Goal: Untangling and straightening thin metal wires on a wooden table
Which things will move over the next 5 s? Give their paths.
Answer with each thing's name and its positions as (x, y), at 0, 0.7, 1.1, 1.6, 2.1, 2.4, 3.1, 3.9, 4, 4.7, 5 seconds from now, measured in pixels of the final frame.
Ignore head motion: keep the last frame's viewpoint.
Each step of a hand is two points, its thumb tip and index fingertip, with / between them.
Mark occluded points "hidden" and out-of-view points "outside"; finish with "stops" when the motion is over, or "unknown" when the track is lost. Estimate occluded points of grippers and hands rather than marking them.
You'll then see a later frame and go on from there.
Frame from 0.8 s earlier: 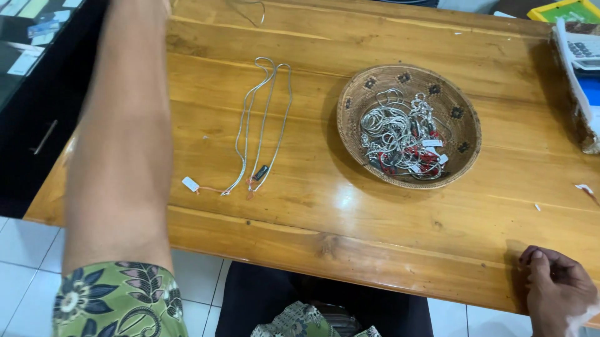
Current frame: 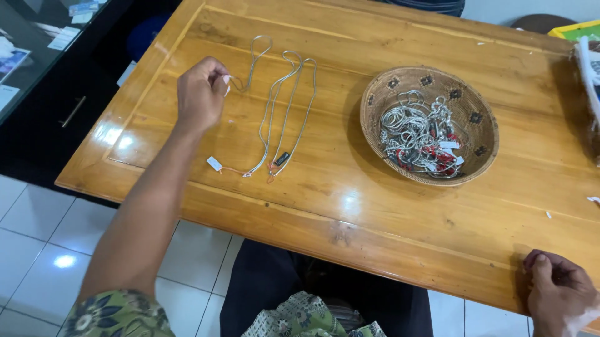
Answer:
silver chain with dark tag: (251, 67) (254, 103) (254, 88) (254, 88) (254, 88) (254, 88) (254, 88) (254, 88) (254, 88) (254, 88) (255, 100)
left hand: (221, 81)/(226, 81) (233, 156)/(234, 159) (251, 176)/(248, 177) (266, 112)/(266, 119) (295, 56)/(292, 57) (303, 52)/(307, 42) (323, 74)/(321, 61) (255, 173)/(260, 179) (254, 175)/(256, 179) (279, 189)/(278, 172) (255, 173)/(243, 155)
right hand: (545, 256)/(533, 257) (543, 257)/(532, 257) (541, 258)/(529, 258) (540, 257)/(527, 258) (535, 265)/(520, 272) (537, 264)/(521, 272) (538, 261)/(524, 264) (541, 258)/(526, 260) stops

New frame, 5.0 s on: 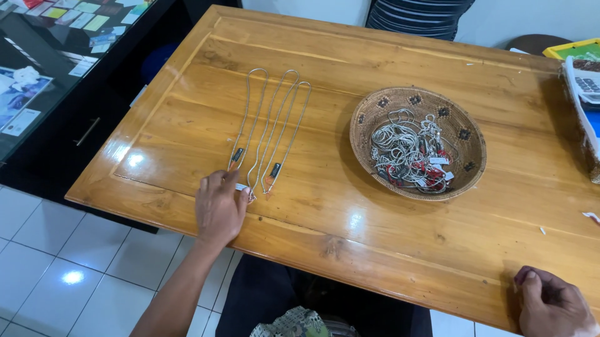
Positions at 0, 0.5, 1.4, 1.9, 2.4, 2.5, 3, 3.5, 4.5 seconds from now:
silver chain with dark tag: (250, 122) (249, 123) (240, 157) (253, 139) (254, 120) (254, 120) (252, 126) (253, 125) (253, 132)
left hand: (249, 190)/(238, 173) (243, 197)/(233, 180) (255, 109)/(258, 101) (274, 85)/(279, 77) (245, 188)/(247, 175) (246, 198)/(246, 184) (248, 196)/(238, 197) (246, 198)/(241, 194) (242, 205)/(239, 198)

